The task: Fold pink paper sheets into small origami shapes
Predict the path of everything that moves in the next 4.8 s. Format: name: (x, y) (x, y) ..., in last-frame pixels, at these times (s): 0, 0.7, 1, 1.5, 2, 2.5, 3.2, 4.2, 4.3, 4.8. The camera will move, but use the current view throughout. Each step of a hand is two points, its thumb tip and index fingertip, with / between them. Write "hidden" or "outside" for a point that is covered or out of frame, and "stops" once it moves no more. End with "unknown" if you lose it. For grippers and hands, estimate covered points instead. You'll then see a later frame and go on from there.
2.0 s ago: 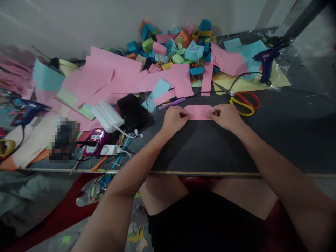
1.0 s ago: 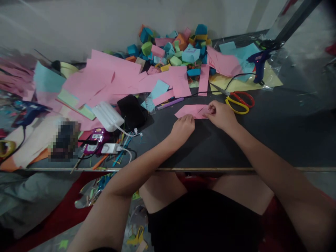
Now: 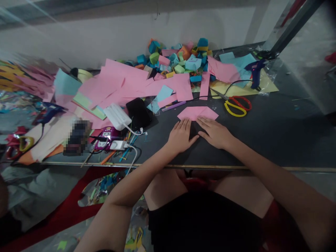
folded pink paper with pointed ends: (198, 113) (198, 119) (197, 127) (198, 123) stops
left hand: (197, 135)/(190, 120) (195, 125)/(191, 114) (192, 127)/(197, 117) (197, 131)/(195, 124) (194, 125)/(196, 126) (191, 123)/(194, 123) (193, 128)/(194, 123) (192, 129)/(193, 120) (191, 129)/(193, 121) (190, 134)/(184, 119)
right hand: (199, 132)/(195, 120) (199, 141)/(194, 134) (206, 128)/(198, 127) (202, 128)/(200, 129) (202, 122)/(204, 124) (202, 120)/(208, 122) (203, 120)/(198, 120) (208, 129)/(201, 117) (208, 130)/(200, 117) (205, 132)/(200, 118)

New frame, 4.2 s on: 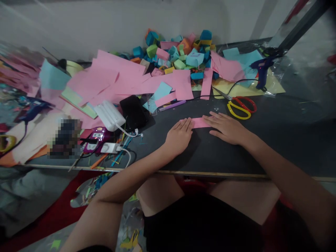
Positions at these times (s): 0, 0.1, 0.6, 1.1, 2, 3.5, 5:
folded pink paper with pointed ends: (200, 122) (200, 123) (198, 123) (201, 119) (201, 119) (196, 105) (196, 106)
left hand: (191, 131)/(193, 121) (191, 131)/(193, 122) (189, 137)/(184, 120) (203, 135)/(196, 117) (207, 144)/(194, 116) (197, 105)/(196, 110) (198, 107)/(195, 113)
right hand: (209, 131)/(201, 118) (209, 132)/(201, 118) (206, 135)/(201, 119) (201, 131)/(202, 115) (213, 138)/(205, 125) (198, 110)/(199, 111) (191, 119)/(195, 123)

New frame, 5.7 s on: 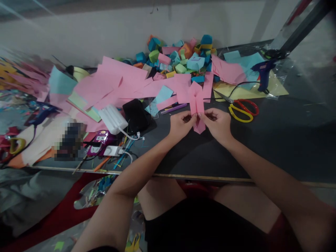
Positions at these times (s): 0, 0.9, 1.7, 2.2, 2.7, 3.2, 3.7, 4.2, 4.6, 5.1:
folded pink paper with pointed ends: (197, 108) (190, 109) (190, 115) (191, 116) (191, 115) (189, 111) (188, 111) (190, 112) (190, 116) (189, 119)
left hand: (197, 113)/(195, 121) (196, 116)/(197, 115) (192, 108)/(190, 110) (181, 100)/(181, 106) (173, 97)/(179, 100) (195, 109)/(193, 115) (190, 105)/(189, 111) (196, 110)/(194, 114) (191, 107)/(189, 109) (180, 99)/(180, 104)
right hand: (199, 113)/(200, 116) (201, 117)/(195, 108) (193, 122)/(191, 123) (193, 123)/(193, 125) (192, 124)/(192, 124) (191, 124)/(194, 124) (191, 135)/(195, 129) (192, 119)/(196, 122) (191, 123)/(196, 127) (190, 126)/(196, 129)

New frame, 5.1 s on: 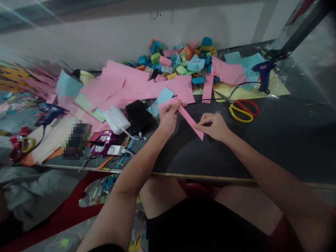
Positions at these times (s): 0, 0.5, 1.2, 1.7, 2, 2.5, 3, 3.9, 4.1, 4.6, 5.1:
folded pink paper with pointed ends: (189, 119) (195, 107) (200, 115) (201, 120) (201, 121) (202, 123) (201, 121) (201, 116) (203, 126) (201, 118) (200, 118)
left hand: (181, 100)/(180, 104) (196, 110)/(196, 115) (201, 120)/(200, 114) (198, 122)/(201, 122) (199, 124)/(201, 125) (199, 124)/(201, 126) (197, 121)/(199, 122) (193, 116)/(195, 117) (196, 118)/(197, 120) (186, 110)/(194, 103) (197, 117)/(198, 118)
right hand: (191, 126)/(196, 129) (194, 117)/(196, 123) (205, 112)/(203, 115) (204, 119)/(203, 117) (205, 120)/(203, 118) (205, 121)/(206, 122) (210, 119)/(213, 118) (226, 108)/(229, 104) (211, 115)/(208, 104) (202, 116)/(202, 119) (205, 118)/(204, 117)

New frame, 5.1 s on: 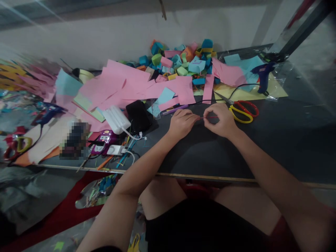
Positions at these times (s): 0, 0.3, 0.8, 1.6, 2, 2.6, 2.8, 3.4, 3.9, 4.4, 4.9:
folded pink paper with pointed ends: (201, 118) (202, 118) (202, 117) (201, 113) (200, 108) (206, 111) (211, 110) (206, 106) (207, 111) (201, 115) (202, 116)
left hand: (198, 118)/(198, 118) (199, 118)/(200, 119) (196, 117)/(199, 117) (192, 114)/(195, 115) (190, 110)/(191, 109) (194, 114)/(194, 114) (199, 117)/(198, 118) (194, 115)/(197, 111) (197, 120)/(207, 113) (195, 116)/(199, 113) (195, 117)/(199, 117)
right hand: (206, 118)/(204, 118) (207, 119)/(206, 117) (208, 117)/(209, 116) (217, 114)/(220, 111) (223, 109)/(225, 97) (213, 109)/(216, 109) (217, 103)/(218, 103) (212, 103)/(209, 102) (204, 114)/(203, 117) (203, 116)/(199, 115) (209, 117)/(208, 116)

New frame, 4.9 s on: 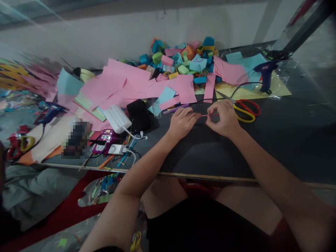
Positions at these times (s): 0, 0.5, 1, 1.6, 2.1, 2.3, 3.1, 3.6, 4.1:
folded pink paper with pointed ends: (203, 115) (202, 116) (200, 111) (200, 114) (195, 108) (197, 107) (199, 108) (200, 108) (203, 110)
left hand: (197, 116)/(200, 116) (196, 116)/(200, 116) (189, 111)/(192, 111) (193, 114)/(196, 113) (187, 108)/(189, 108) (189, 109)/(191, 108) (191, 109)/(191, 108) (191, 110)/(192, 109) (197, 116)/(199, 111)
right hand: (210, 117)/(209, 115) (212, 117)/(213, 115) (218, 112)/(220, 109) (214, 115)/(216, 113) (222, 108)/(226, 105) (214, 108)/(218, 99) (213, 105)/(213, 96) (214, 108)/(224, 107) (204, 109)/(203, 108)

